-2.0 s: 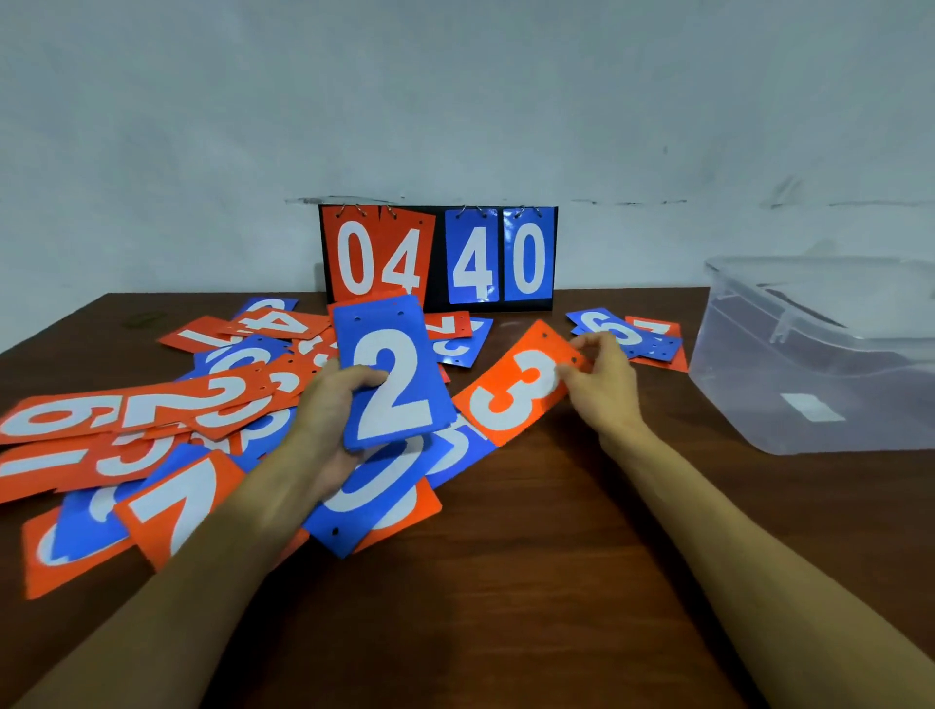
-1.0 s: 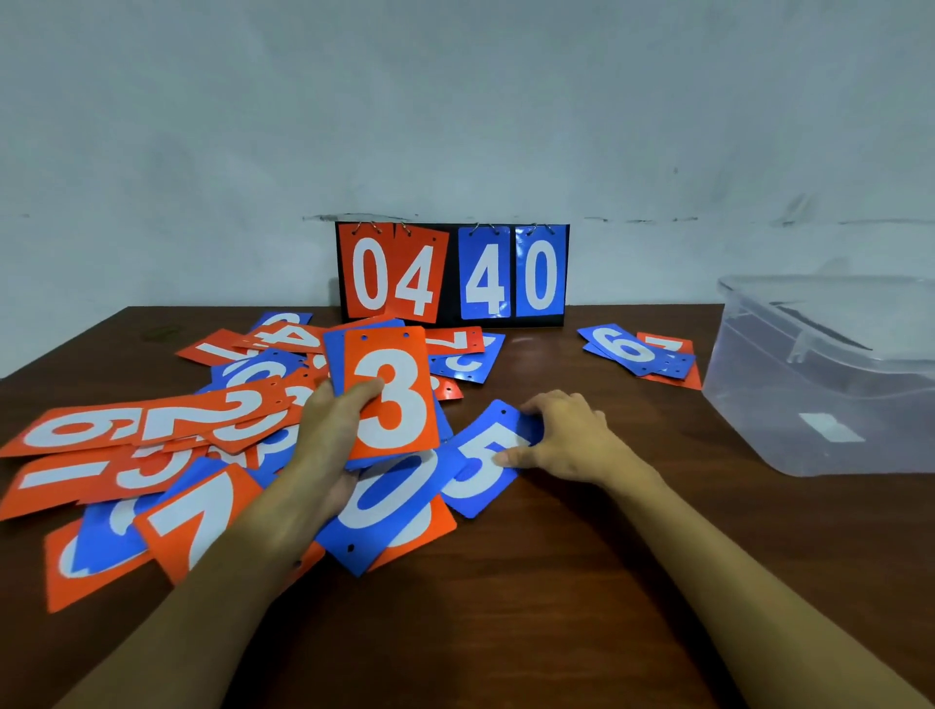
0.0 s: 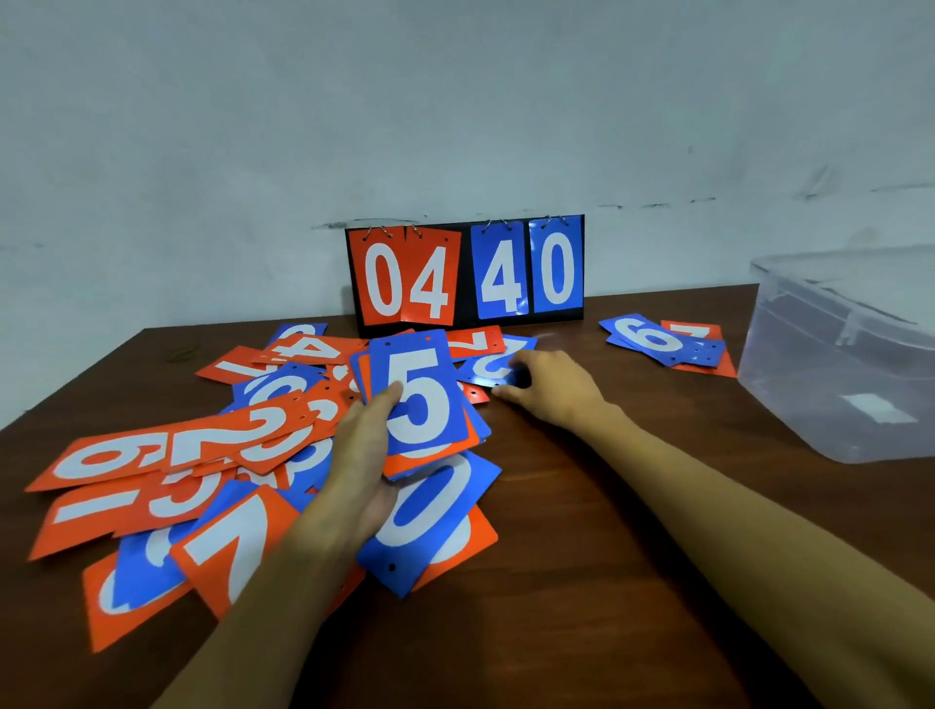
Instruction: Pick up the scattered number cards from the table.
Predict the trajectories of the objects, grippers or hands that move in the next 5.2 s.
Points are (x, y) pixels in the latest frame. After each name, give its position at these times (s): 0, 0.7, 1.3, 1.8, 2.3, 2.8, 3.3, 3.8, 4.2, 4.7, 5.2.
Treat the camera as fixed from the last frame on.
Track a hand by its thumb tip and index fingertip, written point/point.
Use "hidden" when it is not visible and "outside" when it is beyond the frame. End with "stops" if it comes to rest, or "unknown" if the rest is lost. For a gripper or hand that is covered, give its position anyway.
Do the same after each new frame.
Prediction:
stack of orange and blue number cards: (418, 402) (471, 423) (489, 424) (497, 420) (531, 414) (510, 416) (510, 424) (514, 419) (511, 418) (504, 422) (502, 425)
blue 5 card: (416, 392) (463, 438) hidden hidden hidden hidden hidden hidden hidden hidden hidden
blue 1 card: (497, 363) (512, 386) (484, 412) (495, 410) hidden hidden hidden hidden hidden hidden hidden
blue 9 card: (649, 336) (649, 336) (624, 342) (612, 341) (565, 422) (512, 417) (510, 425) (489, 436) hidden hidden hidden
blue 7 card: (697, 352) (697, 352) (697, 352) (697, 352) (697, 352) (604, 409) (575, 365) (537, 401) (518, 408) (500, 415) (496, 443)
orange 2 card: (698, 339) (698, 339) (698, 339) (698, 339) (698, 339) (698, 339) (698, 339) (656, 381) (626, 406) (619, 399) (544, 411)
left hand: (411, 383)/(409, 388) (450, 393)/(458, 393) (473, 400)/(466, 395) (481, 397)/(474, 387) (555, 409)/(525, 393) (502, 407)/(494, 402) (494, 408)/(494, 407) (506, 407)/(492, 398) (515, 409)/(503, 399) (502, 415)/(492, 411) (470, 373)/(502, 395)
right hand: (494, 385)/(510, 361) (557, 312)/(538, 319) (609, 366)/(647, 344) (640, 361)/(644, 344) (593, 405)/(570, 372) (573, 429)/(619, 387) (612, 357)/(601, 347) (595, 379)/(588, 352) (611, 419)/(607, 382) (611, 408)/(598, 385) (554, 399)/(536, 379)

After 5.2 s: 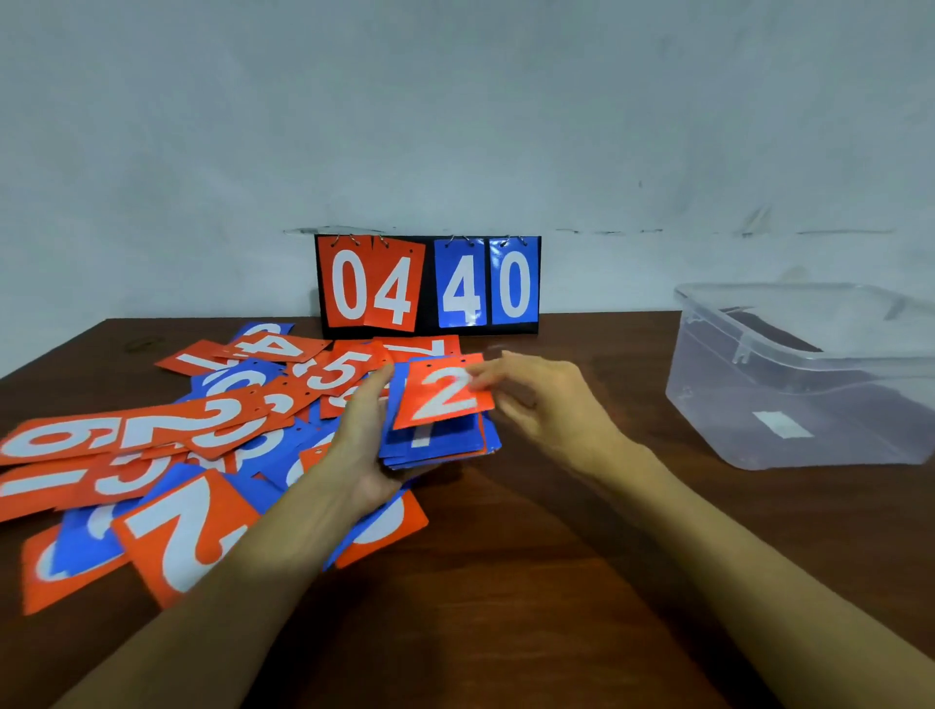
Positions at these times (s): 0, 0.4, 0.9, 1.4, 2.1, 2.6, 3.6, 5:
stack of orange and blue number cards: (438, 420) (274, 394) (251, 406) (288, 409) (323, 399) (275, 390) (245, 386) (281, 401)
orange 2 card: (443, 392) (235, 391) (191, 407) (235, 411) (248, 385) (184, 369) hidden hidden
blue 0 card: hidden (359, 486) (400, 460) (358, 366) (359, 379) (292, 386) hidden hidden
orange 8 card: (381, 523) (381, 523) (381, 523) (381, 523) (381, 523) (392, 475) (232, 376) hidden
blue 0 card: hidden hidden hidden hidden hidden (323, 463) (335, 455) (281, 397)
orange 0 card: hidden (384, 391) (384, 391) (384, 391) (384, 391) (384, 391) (384, 391) (426, 341)
left hand: (410, 370)/(441, 392) (272, 380)/(272, 371) (242, 392)/(238, 386) (267, 396)/(261, 385) (329, 374)/(293, 370) (273, 369)/(269, 374) (246, 367)/(256, 370) (270, 392)/(270, 392)
right hand: (485, 397)/(471, 378) (413, 410)/(425, 424) (421, 412)/(423, 411) (380, 395)/(390, 374) (351, 420)/(364, 404) (375, 476)/(401, 424) (356, 439)/(390, 406) (432, 347)/(441, 333)

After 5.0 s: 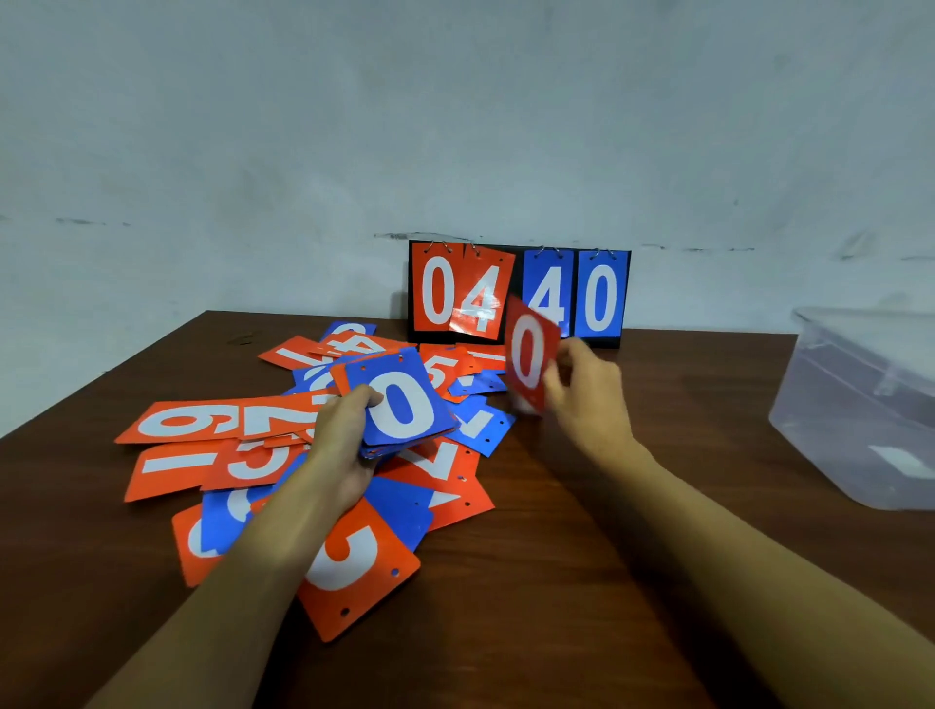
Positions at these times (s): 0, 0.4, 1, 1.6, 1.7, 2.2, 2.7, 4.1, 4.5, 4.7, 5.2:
stack of orange and blue number cards: (394, 402) (410, 405) (396, 401) (433, 449) (429, 444) (351, 388) (405, 418) (388, 406) (392, 408) (391, 407) (413, 423)
orange 0 card: (529, 352) (414, 391) (391, 394) hidden hidden hidden hidden hidden hidden hidden hidden
blue 7 card: (476, 424) (476, 424) (501, 422) (456, 448) (446, 450) (351, 383) (403, 411) hidden hidden hidden hidden
orange 7 card: (435, 465) (435, 465) (435, 465) (432, 464) (431, 464) (428, 464) (506, 354) (392, 403) (395, 407) (394, 406) (412, 418)
blue 2 card: hidden hidden hidden hidden hidden hidden hidden (448, 453) (439, 457) (466, 431) (467, 361)
left hand: (388, 393)/(382, 393) (409, 379)/(406, 385) (391, 383)/(380, 388) (445, 394)/(450, 410) (456, 410)/(445, 413) (347, 371)/(356, 377) (398, 390)/(394, 394) (384, 377)/(370, 385) (389, 382)/(370, 389) (387, 383)/(371, 390) (405, 384)/(406, 401)
right hand: (542, 359)/(549, 345) (464, 402)/(442, 371) (537, 399)/(532, 395) (449, 378)/(439, 360) (430, 361)/(430, 331) (449, 471)/(455, 432) (548, 354)/(543, 337) (519, 421)/(509, 412) (461, 462)/(454, 438) (500, 429)/(489, 412) (517, 360)/(514, 350)

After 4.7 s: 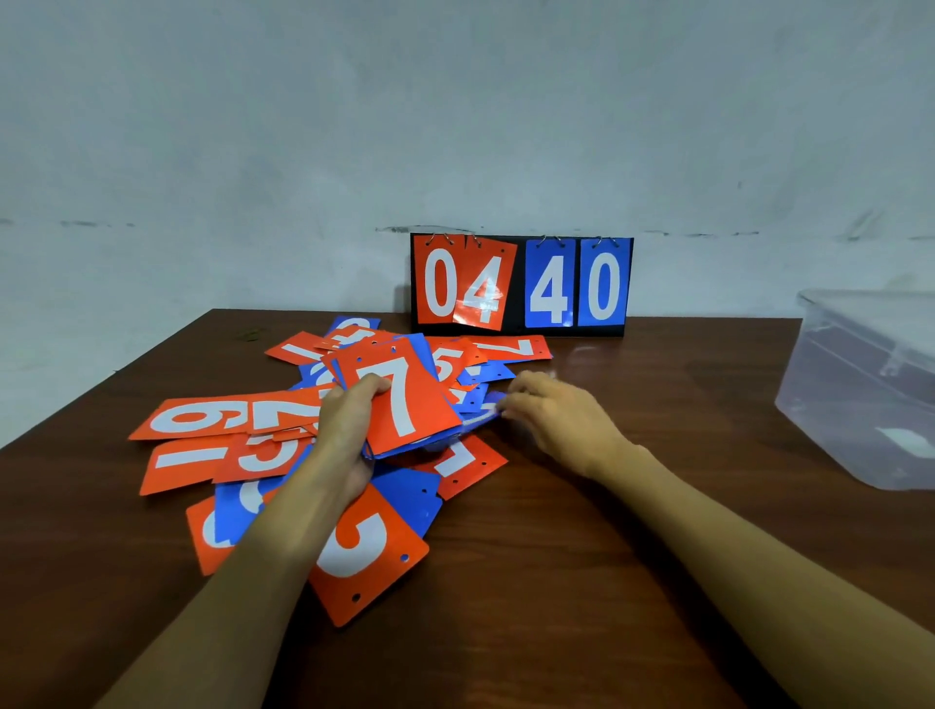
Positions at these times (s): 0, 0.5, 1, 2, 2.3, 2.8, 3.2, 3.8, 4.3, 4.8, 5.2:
stack of orange and blue number cards: (396, 398) (418, 412) (355, 387) (403, 403) (405, 406) (440, 422) (389, 397) (407, 401) (426, 413) (398, 393) (368, 388)
orange 7 card: (399, 396) (417, 408) hidden hidden hidden hidden hidden hidden hidden hidden hidden
blue 2 card: (470, 420) (470, 350) (356, 383) (405, 396) (406, 403) hidden hidden hidden hidden hidden hidden
orange 9 card: hidden hidden hidden hidden (510, 382) (457, 415) (385, 390) (403, 393) (420, 411) (353, 371) hidden
blue 5 card: (451, 398) (451, 398) (451, 398) (451, 398) (451, 398) (465, 395) (474, 394) (517, 392) (427, 377) (412, 373) (354, 359)
left hand: (391, 373)/(376, 381) (409, 374)/(410, 391) (360, 372)/(361, 378) (402, 378)/(386, 386) (404, 385)/(392, 392) (443, 380)/(443, 398) (381, 383)/(378, 383) (408, 378)/(388, 385) (388, 359)/(423, 385) (404, 374)/(390, 384) (349, 365)/(358, 371)
right hand: (504, 417)/(494, 400) (519, 348)/(516, 338) (455, 407)/(468, 373) (478, 399)/(486, 384) (568, 374)/(557, 364) (490, 361)/(491, 349) (488, 406)/(486, 388) (547, 406)/(546, 395) (491, 380)/(489, 360) (469, 361)/(444, 336) (437, 396)/(445, 366)

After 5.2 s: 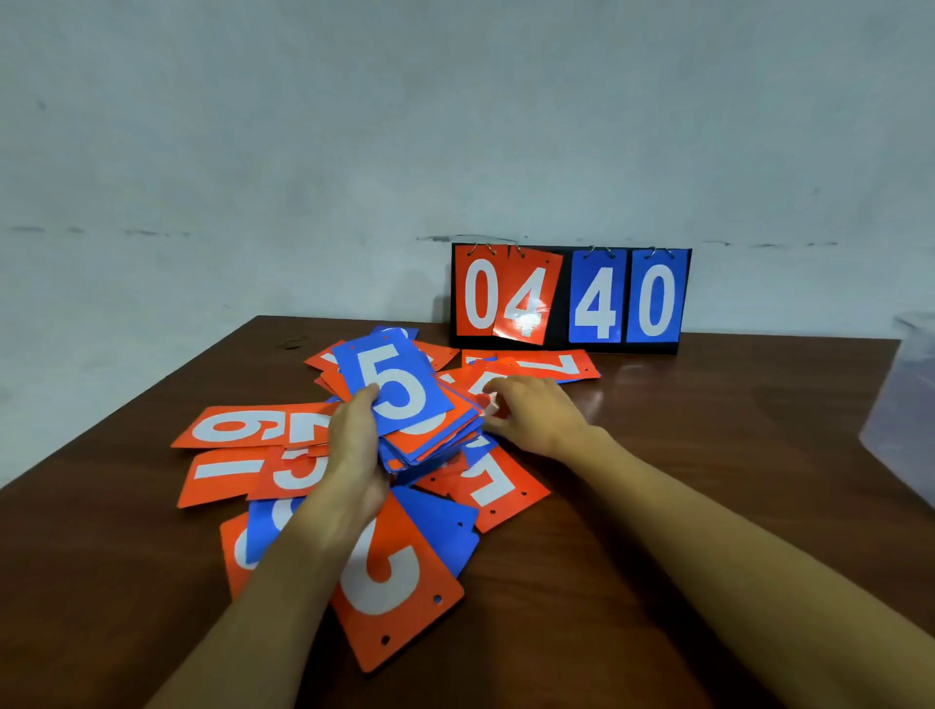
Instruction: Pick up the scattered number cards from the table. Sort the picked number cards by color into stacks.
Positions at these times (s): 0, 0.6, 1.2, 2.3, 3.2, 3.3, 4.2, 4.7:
stack of orange and blue number cards: (405, 406) (470, 433) (439, 415) (494, 444) (652, 397) (651, 410) (639, 434) (642, 456)
blue 5 card: (392, 380) (464, 420) hidden hidden hidden hidden hidden hidden
orange 5 card: (482, 384) (543, 350) (445, 403) (493, 441) hidden hidden hidden hidden
orange 3 card: hidden (509, 382) (499, 381) (614, 376) (653, 411) (652, 422) (644, 428) (644, 450)
left hand: (386, 382)/(395, 388) (456, 410)/(454, 416) (433, 395)/(434, 401) (492, 427)/(476, 419) (669, 400)/(617, 342) (656, 415)/(598, 338) (536, 469)/(503, 428) (550, 480)/(527, 431)
right hand: (475, 416)/(485, 383) (592, 383)/(577, 355) (509, 392)/(512, 358) (654, 402)/(647, 371) (688, 392)/(682, 370) (684, 401)/(671, 374) (653, 418)/(644, 406) (642, 430)/(644, 403)

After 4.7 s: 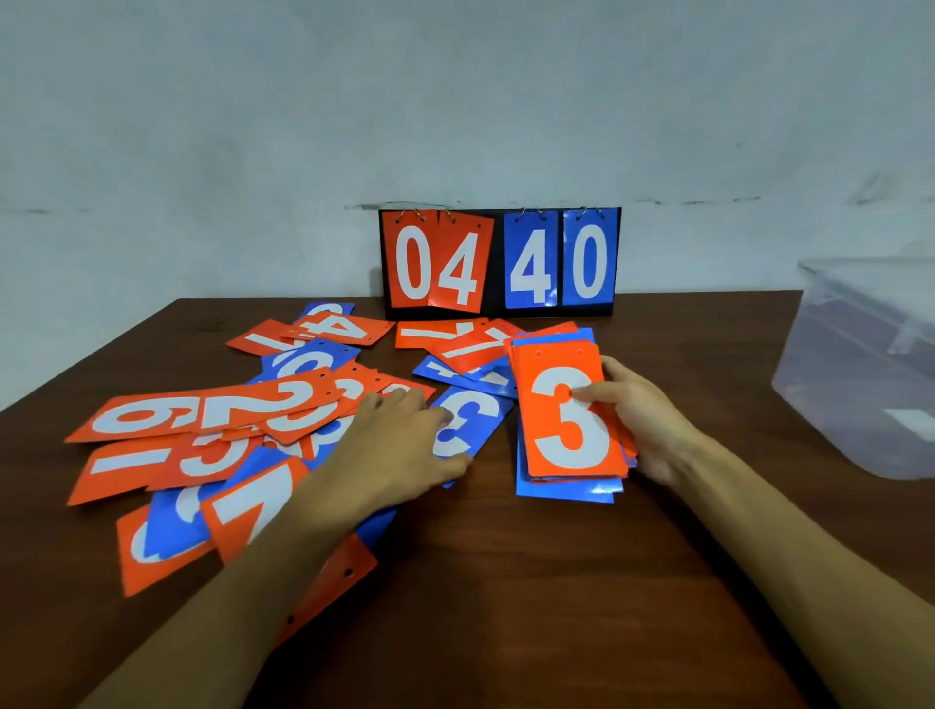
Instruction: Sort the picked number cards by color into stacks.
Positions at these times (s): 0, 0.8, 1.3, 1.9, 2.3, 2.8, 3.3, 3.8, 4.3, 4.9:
stack of orange and blue number cards: (567, 415) (597, 415) (563, 428) (561, 430) (590, 422) (594, 452) (622, 405) (616, 411) (613, 410) (595, 415)
orange 3 card: (568, 409) (598, 409) (599, 470) hidden hidden hidden hidden hidden hidden hidden
blue 3 card: (460, 424) (481, 376) (559, 408) (572, 432) (607, 418) hidden hidden hidden hidden hidden
orange 5 card: (423, 459) (423, 459) (427, 457) (431, 455) (485, 377) (599, 430) (640, 393) (633, 403) (629, 404) hidden
orange 7 card: (476, 346) (476, 346) (476, 346) (476, 346) (476, 346) (476, 346) (482, 345) (475, 375) (450, 363) (565, 399)
blue 2 card: hidden hidden hidden hidden hidden hidden hidden (458, 352) (489, 385) (495, 374)
blue 4 card: (475, 377) (475, 377) (475, 377) (475, 377) (475, 377) (475, 377) (475, 377) (516, 395) (499, 415) (499, 415)
left hand: (475, 446)/(456, 399) (429, 364)/(439, 328) (492, 404)/(527, 387) (449, 469)/(457, 428) (467, 355)/(479, 334) (503, 383)/(544, 369) (488, 374)/(468, 334) (487, 389)/(467, 394) (439, 377)/(415, 339) (524, 367)/(518, 390)
right hand: (565, 390)/(568, 363) (598, 395)/(597, 395) (555, 373)/(541, 396) (551, 397)/(550, 395) (587, 397)/(587, 397) (573, 396)/(561, 421) (635, 372)/(629, 370) (619, 374)/(618, 372) (617, 377)/(613, 373) (595, 379)/(592, 376)

